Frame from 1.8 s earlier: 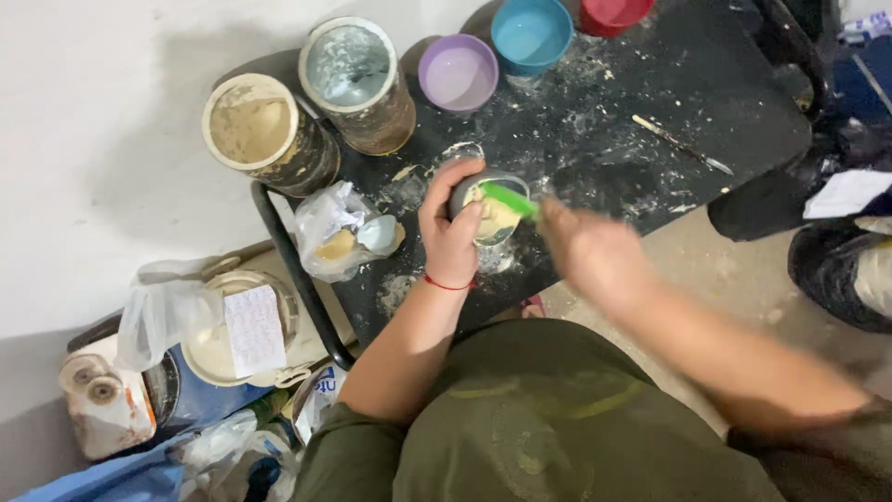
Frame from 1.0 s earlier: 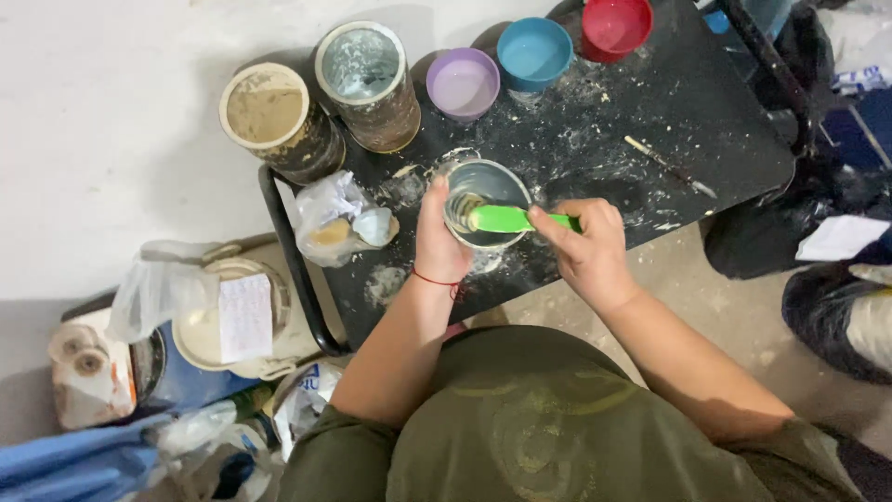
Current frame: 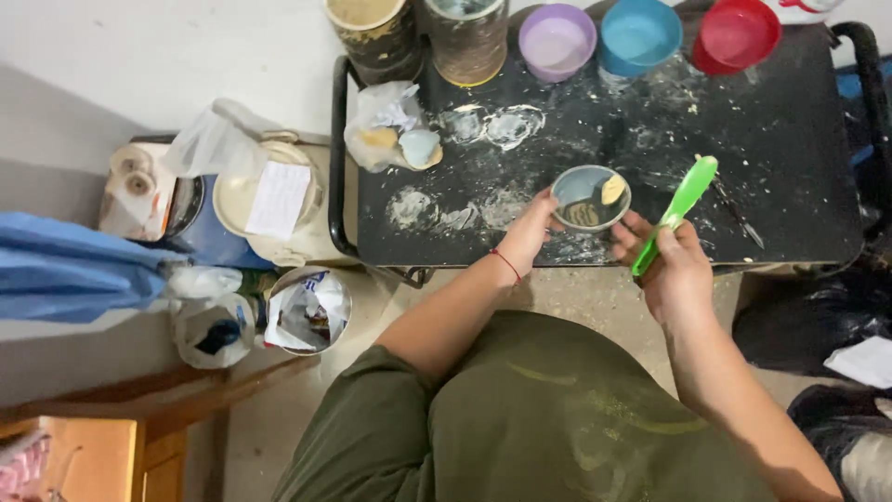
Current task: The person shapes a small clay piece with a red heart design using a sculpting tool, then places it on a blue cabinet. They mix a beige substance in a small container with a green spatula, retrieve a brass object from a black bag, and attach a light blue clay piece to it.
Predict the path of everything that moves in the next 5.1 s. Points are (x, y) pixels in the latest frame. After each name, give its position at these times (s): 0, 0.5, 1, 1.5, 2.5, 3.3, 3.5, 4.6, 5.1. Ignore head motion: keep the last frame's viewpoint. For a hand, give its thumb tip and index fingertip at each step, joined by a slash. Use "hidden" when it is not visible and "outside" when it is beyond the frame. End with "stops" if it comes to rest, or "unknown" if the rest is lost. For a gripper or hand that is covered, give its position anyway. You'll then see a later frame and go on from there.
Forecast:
green spatula: (676, 213) (633, 188) (586, 184) (582, 184) (583, 178) (564, 194) stops
left hand: (556, 201)/(561, 190) (563, 215)/(553, 194) (531, 230)/(524, 206) (355, 107)/(355, 97) (350, 116)/(357, 110) (262, 319)/(289, 330) (230, 446)/(241, 468) outside outside
right hand: (663, 228)/(657, 221) (636, 213)/(644, 199) (624, 211)/(614, 194) (628, 182)/(633, 204) (638, 192)/(636, 220) (425, 247)/(457, 253) (384, 300)/(382, 287) (312, 276)/(300, 250) (226, 346)/(207, 326)

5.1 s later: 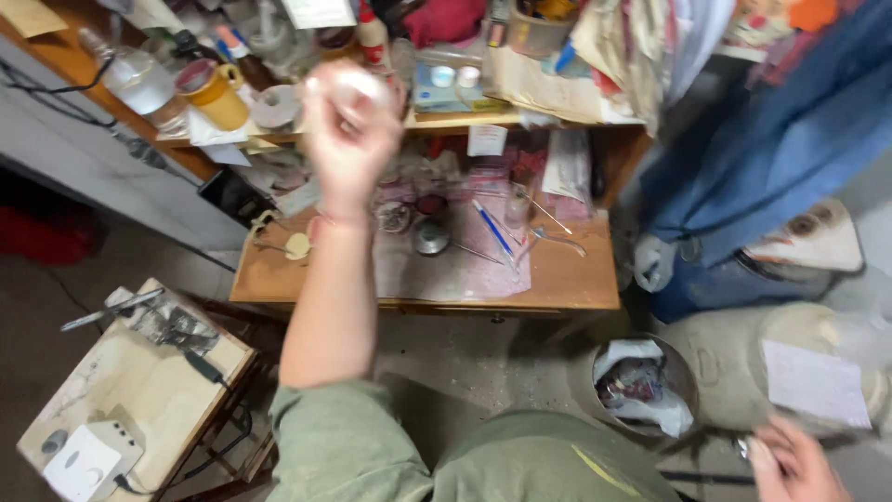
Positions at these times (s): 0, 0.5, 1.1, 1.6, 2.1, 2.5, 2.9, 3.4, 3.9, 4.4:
small pale pink bottle: (357, 95) (839, 434) outside outside outside outside outside (717, 456) (281, 111) (273, 34)
left hand: (354, 97)/(344, 106) (833, 459)/(876, 417) outside outside outside outside outside (727, 496)/(717, 431) (309, 125)/(270, 101) (296, 45)/(266, 27)
right hand: (754, 447)/(772, 419) outside outside outside outside outside outside (759, 484)/(758, 457) (676, 428)/(695, 393) (722, 447)/(754, 423)

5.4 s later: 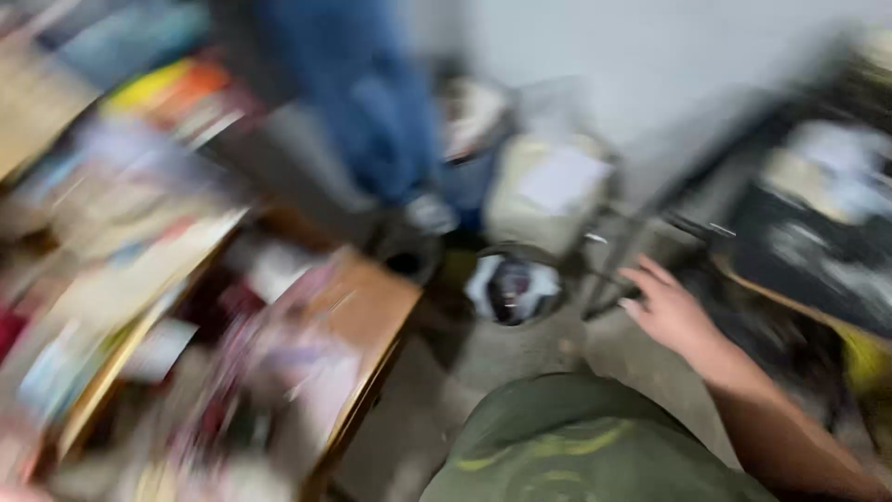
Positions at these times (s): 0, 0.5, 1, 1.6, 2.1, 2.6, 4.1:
right hand: (628, 306)/(626, 274) outside outside outside outside outside outside

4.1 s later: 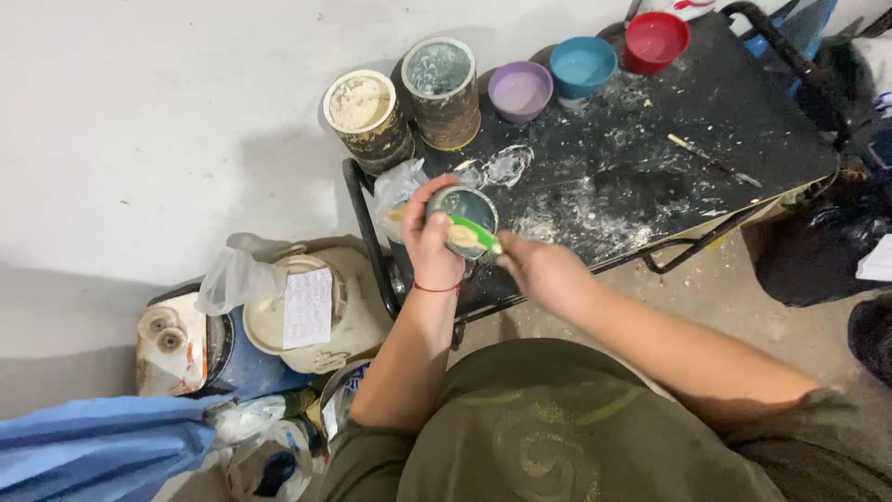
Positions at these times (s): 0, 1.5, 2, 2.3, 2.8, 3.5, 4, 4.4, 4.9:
gray mixing bowl: (463, 222) (398, 260) (366, 359) (371, 348) (434, 274) (393, 263) (345, 307) (456, 277) (597, 211)
green spatula: (481, 236) (461, 283) (481, 259) (479, 253) (493, 269) (447, 311) (480, 259) (514, 258) (600, 200)
left hand: (447, 215)/(449, 183) (369, 275)/(375, 244) (325, 364)/(338, 342) (327, 354)/(343, 331) (394, 259)/(414, 249) (384, 272)/(371, 238) (308, 311)/(319, 287) (424, 270)/(430, 258) (579, 225)/(568, 213)
right hand: (505, 265)/(500, 241) (478, 286)/(459, 288) (502, 258)/(488, 250) (504, 256)/(489, 249) (522, 269)/(494, 263) (463, 318)/(444, 307) (495, 272)/(494, 260) (517, 273)/(508, 270) (627, 206)/(620, 184)

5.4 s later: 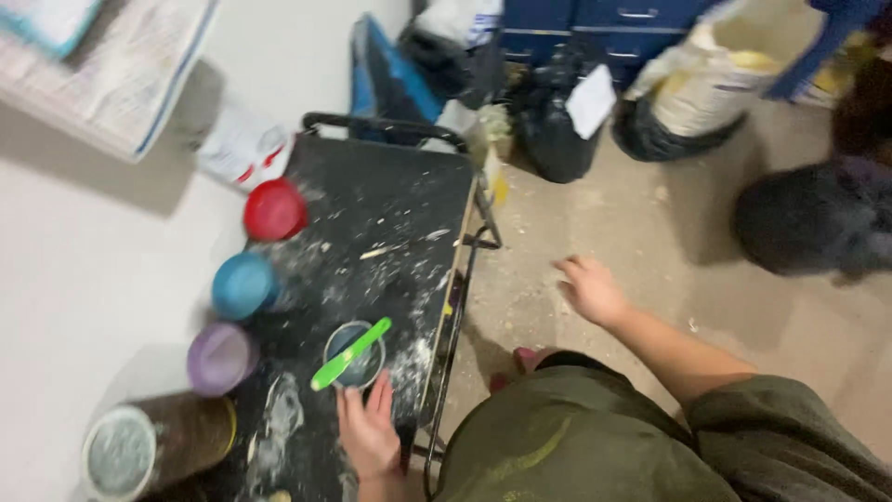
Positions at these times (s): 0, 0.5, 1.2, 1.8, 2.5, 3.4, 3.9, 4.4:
black bag with white paper label: (560, 114) (560, 114) (560, 114) (560, 114) (544, 137) (558, 137) stops
left hand: (368, 396)/(366, 374) (503, 241)/(507, 231) (624, 54)/(620, 54) (567, 34)/(561, 33) (584, 60)/(572, 57) (579, 81)/(576, 82) (579, 82)/(577, 85) (600, 49)/(599, 44)
right hand: (561, 285)/(553, 265) (717, 311)/(730, 302) (744, 216)/(754, 211) (649, 63)/(653, 59) (615, 74)/(615, 71) (614, 82)/(611, 82) (609, 83)/(608, 79) (615, 95)/(612, 86)

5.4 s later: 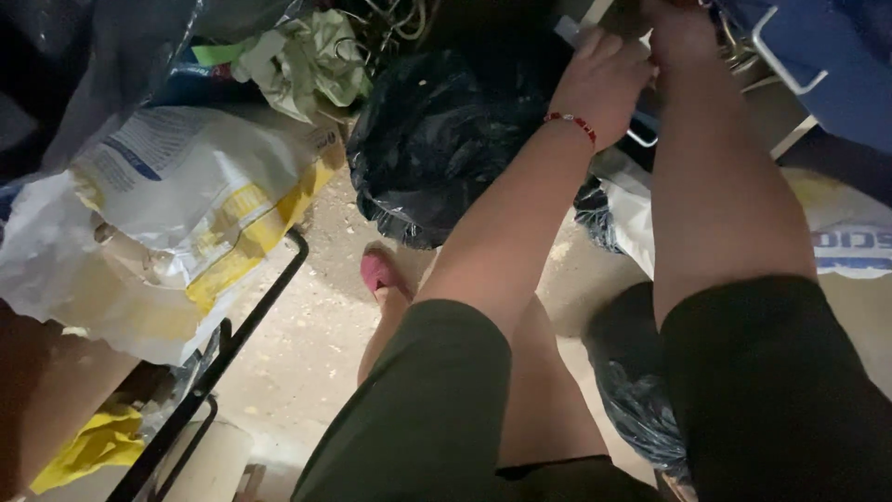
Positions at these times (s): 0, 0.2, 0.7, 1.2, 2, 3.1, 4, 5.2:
brass dental articulator: hidden hidden (728, 78) (737, 206) outside outside outside outside
left hand: (615, 94)/(641, 83) (608, 97)/(652, 73) (606, 106)/(642, 77) (601, 158)/(642, 106) outside outside outside outside
right hand: (656, 79)/(651, 49) (673, 50)/(680, 47) (744, 91)/(753, 82) (772, 205)/(759, 210) outside outside outside outside

